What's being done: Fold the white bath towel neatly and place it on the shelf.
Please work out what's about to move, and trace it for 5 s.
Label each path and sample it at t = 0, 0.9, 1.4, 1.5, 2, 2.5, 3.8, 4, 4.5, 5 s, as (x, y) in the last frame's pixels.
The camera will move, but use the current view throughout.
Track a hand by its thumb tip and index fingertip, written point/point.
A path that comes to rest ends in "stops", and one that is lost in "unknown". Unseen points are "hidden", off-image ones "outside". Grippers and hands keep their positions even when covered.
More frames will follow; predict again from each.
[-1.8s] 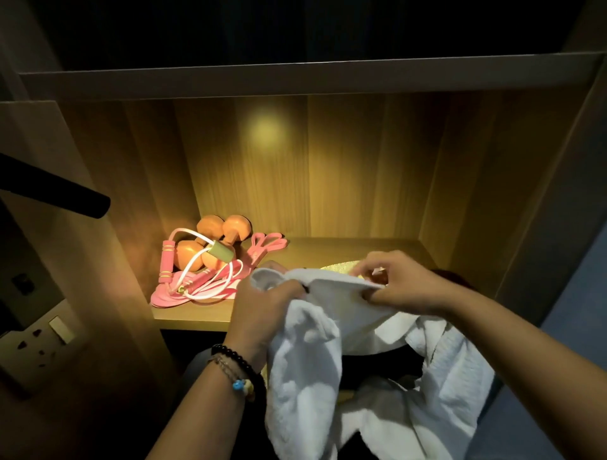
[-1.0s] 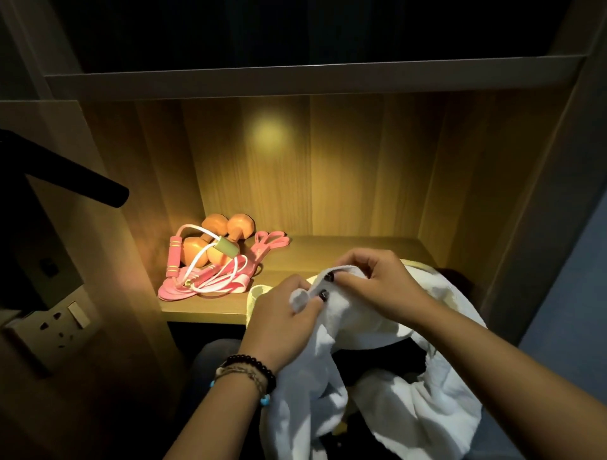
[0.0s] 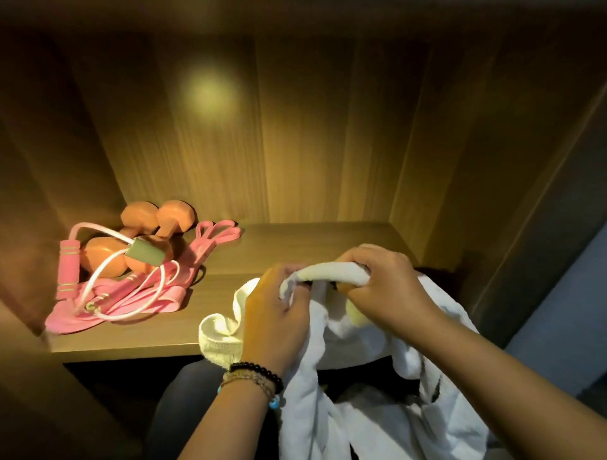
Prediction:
white bath towel: (346, 346) (362, 351) (355, 348) (356, 352) (360, 337) (353, 344) (374, 299) (368, 320) (372, 334) (359, 354)
left hand: (300, 282)/(311, 271) (337, 300)/(340, 265) (281, 268)/(283, 270) (284, 267)/(286, 269) (317, 281)/(324, 279) (335, 295)/(325, 308) (345, 281)/(350, 299) (348, 288)/(347, 283) (317, 313)/(325, 316) (307, 374)/(323, 349)
right hand: (345, 283)/(332, 274) (364, 294)/(355, 297) (416, 321)/(425, 324) (414, 312)/(421, 318) (355, 245)/(359, 233) (353, 258)/(359, 247) (342, 339)/(346, 317) (381, 317)/(380, 328) (395, 312)/(382, 307) (334, 394)/(347, 354)

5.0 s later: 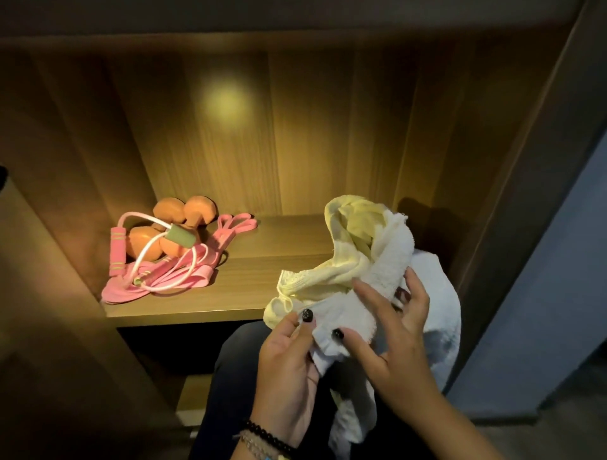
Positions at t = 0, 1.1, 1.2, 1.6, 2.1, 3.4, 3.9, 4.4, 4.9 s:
white bath towel: (356, 299) (367, 277) (360, 277) (341, 350) (328, 383) (344, 250) (334, 272) (334, 259) (311, 268)
left hand: (315, 314)/(328, 300) (317, 328)/(312, 288) (320, 327)/(317, 298) (306, 331)/(312, 314) (324, 334)/(321, 323) (271, 147)/(269, 117) (291, 146)/(306, 149) (291, 103)/(304, 114) (256, 99)/(264, 105)
right hand: (336, 327)/(345, 296) (327, 302)/(333, 302) (334, 307)/(331, 299) (329, 316)/(323, 313) (329, 319)/(329, 318) (310, 136)/(306, 149) (307, 147)/(305, 161) (302, 198)/(308, 199) (325, 239)/(355, 244)

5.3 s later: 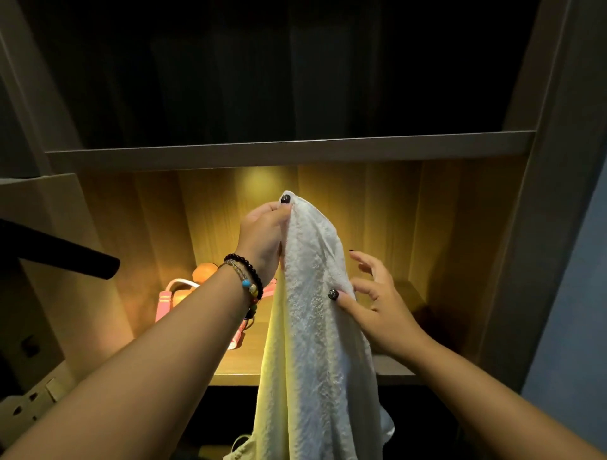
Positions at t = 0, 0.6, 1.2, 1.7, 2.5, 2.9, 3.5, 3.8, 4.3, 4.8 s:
white bath towel: (318, 346) (306, 348) (380, 341) (361, 346) (342, 371) (363, 371) (364, 424) (344, 446) (358, 438) (376, 452)
left hand: (292, 208)/(299, 215) (270, 203)/(279, 216) (278, 229)/(286, 234) (278, 246)/(282, 253) (242, 264)/(240, 261) (319, 284)/(315, 281) (340, 322)/(353, 316) (283, 308)/(298, 303) (320, 362)/(304, 314) (356, 345)/(352, 347)
right hand: (330, 295)/(326, 297) (336, 297)/(331, 310) (381, 256)/(413, 273) (406, 258)/(410, 268) (407, 320)/(415, 320) (365, 280)/(368, 284) (365, 366)/(395, 373) (365, 422)/(389, 430) (363, 321)/(368, 331) (367, 348)/(376, 354)

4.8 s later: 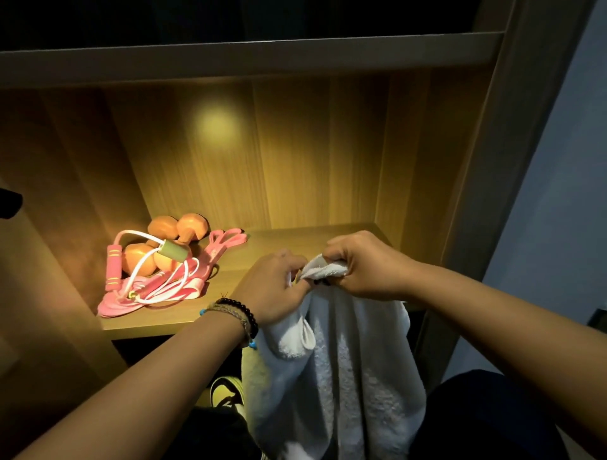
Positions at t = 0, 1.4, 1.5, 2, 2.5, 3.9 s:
white bath towel: (334, 370) (282, 341) (283, 341) (306, 348) (310, 342) (292, 350)
left hand: (315, 277)/(312, 279) (220, 253)/(222, 253) (218, 253)/(221, 252) (225, 256)/(226, 256) (252, 210)/(250, 236) (258, 276)/(275, 272)
right hand: (326, 279)/(334, 281) (371, 295)/(393, 299) (369, 296)/(387, 301) (373, 259)/(390, 272) (358, 256)/(344, 254) (300, 285)/(298, 282)

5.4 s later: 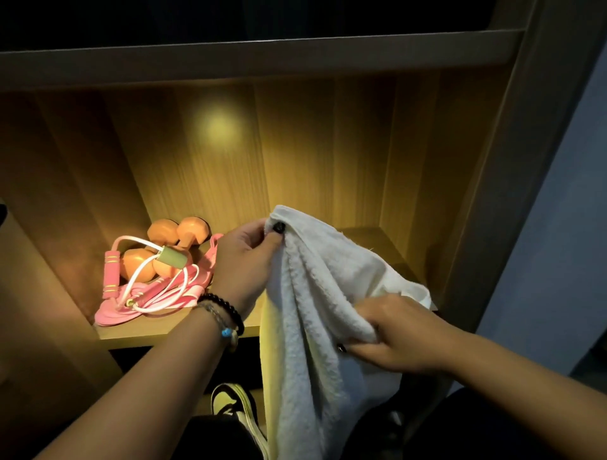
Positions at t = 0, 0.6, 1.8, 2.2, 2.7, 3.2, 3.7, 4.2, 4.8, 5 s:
white bath towel: (322, 327) (311, 329) (333, 324) (343, 327) (328, 352) (375, 326) (405, 316) (396, 328) (350, 313) (337, 313)
left hand: (280, 233)/(292, 225) (214, 245)/(221, 255) (219, 230)/(225, 236) (253, 227)/(258, 224) (286, 241)/(267, 241) (317, 319)/(315, 299) (363, 359)/(361, 332) (358, 392)/(348, 350) (297, 344)/(280, 332) (282, 350)/(265, 329)
right hand: (339, 344)/(359, 340) (389, 275)/(395, 271) (405, 220)/(425, 221) (417, 241)/(447, 245) (324, 250)/(327, 256) (333, 187)/(339, 187) (389, 173)/(389, 172) (388, 203)/(395, 200) (329, 177)/(336, 173) (315, 181)/(324, 177)

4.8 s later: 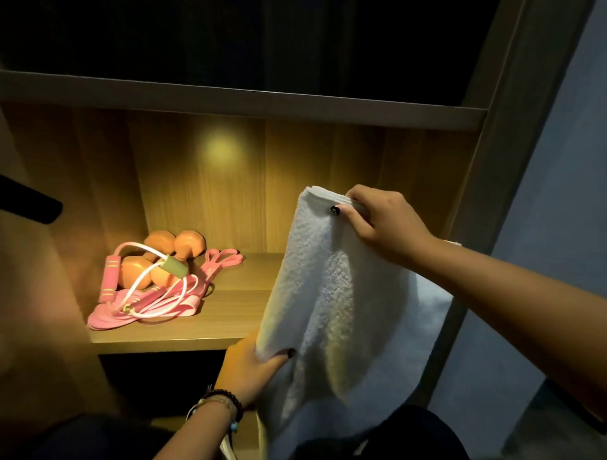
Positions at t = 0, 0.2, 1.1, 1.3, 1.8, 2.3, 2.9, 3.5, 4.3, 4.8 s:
white bath towel: (346, 322) (334, 323) (311, 336) (307, 323) (317, 329) (317, 317) (312, 293) (346, 338) outside outside
left hand: (293, 353)/(278, 342) (277, 359)/(261, 339) (263, 236)/(262, 246) (255, 241)/(244, 258) (248, 243)/(247, 244) (242, 240)/(245, 248) (227, 234)/(226, 240) (172, 150)/(177, 164) (175, 319)/(168, 336) (221, 395)/(213, 410)
right hand: (339, 205)/(343, 203) (328, 208)/(333, 205) (358, 303)/(354, 283) (372, 269)/(381, 268) (381, 231)/(389, 228) (365, 220)/(376, 222) (363, 205)/(377, 206) (507, 124)/(515, 135) (476, 312)/(489, 302) (369, 376)/(382, 367)

